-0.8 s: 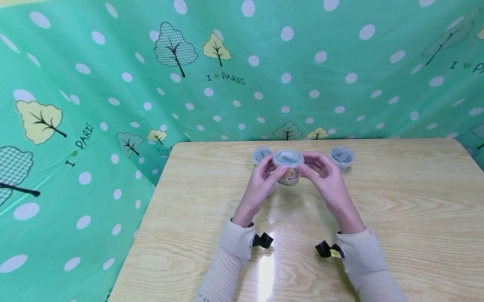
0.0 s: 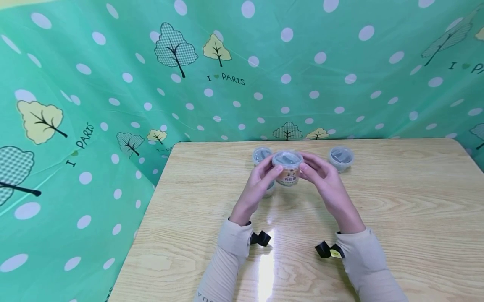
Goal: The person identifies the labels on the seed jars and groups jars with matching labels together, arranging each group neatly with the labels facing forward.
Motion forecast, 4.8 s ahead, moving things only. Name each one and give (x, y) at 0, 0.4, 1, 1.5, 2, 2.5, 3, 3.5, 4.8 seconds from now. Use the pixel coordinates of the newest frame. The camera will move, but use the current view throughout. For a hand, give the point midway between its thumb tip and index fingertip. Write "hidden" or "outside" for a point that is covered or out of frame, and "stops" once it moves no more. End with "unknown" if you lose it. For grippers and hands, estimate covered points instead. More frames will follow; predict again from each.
clear seed jar with orange label: (287, 168) (288, 167) (287, 164) (290, 165) (299, 172) (305, 177) (306, 179) (304, 182) (302, 182)
left hand: (279, 160) (278, 160) (276, 158) (279, 159) (289, 164) (296, 169) (297, 173) (296, 177) (297, 165)
right hand: (299, 159) (299, 159) (297, 158) (300, 159) (308, 166) (314, 170) (314, 173) (311, 177) (313, 170)

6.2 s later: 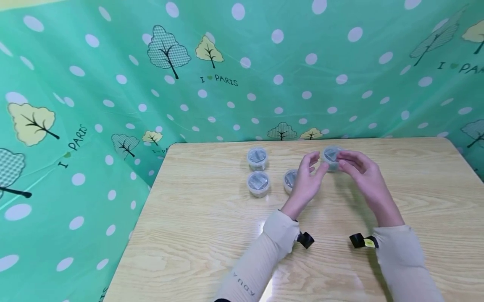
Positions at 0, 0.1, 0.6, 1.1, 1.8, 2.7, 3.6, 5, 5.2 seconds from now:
clear seed jar with teal label: (332, 159) (332, 159) (332, 159) (332, 159) (332, 159) (334, 158) (337, 152) (319, 151) (316, 153)
left hand: (322, 157) (323, 156) (328, 153) (329, 155) (323, 156) (328, 155) (330, 149) (313, 147) (309, 148)
right hand: (340, 157) (342, 156) (349, 153) (353, 152) (347, 153) (346, 153) (349, 148) (331, 147) (326, 148)

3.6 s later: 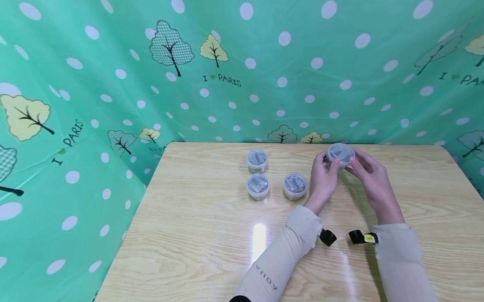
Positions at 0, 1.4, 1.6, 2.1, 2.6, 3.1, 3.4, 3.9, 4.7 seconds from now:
clear seed jar with teal label: (340, 157) (324, 155) (321, 157) (311, 158) (302, 161) (296, 166) (294, 169) stops
left hand: (332, 153) (316, 151) (312, 152) (302, 153) (293, 156) (285, 159) (282, 161) stops
right hand: (351, 153) (334, 152) (329, 152) (320, 154) (312, 157) (306, 161) (303, 163) (301, 165) (299, 164)

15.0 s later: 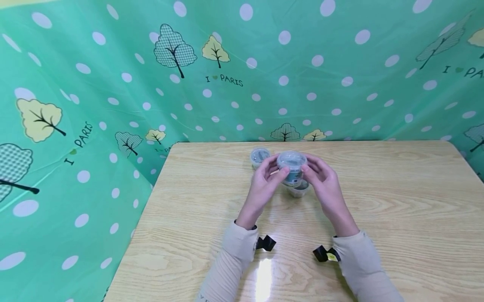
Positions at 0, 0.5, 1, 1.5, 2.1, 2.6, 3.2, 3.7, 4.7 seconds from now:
clear seed jar with teal label: (292, 168) (291, 169) (291, 168) (290, 168) (292, 166) (295, 161) (299, 156) stops
left hand: (282, 162) (282, 162) (282, 161) (281, 162) (284, 159) (286, 152) (290, 148) (291, 144) (288, 148)
right hand: (301, 160) (302, 160) (302, 160) (301, 161) (303, 159) (306, 153) (309, 149) (310, 146) (307, 149)

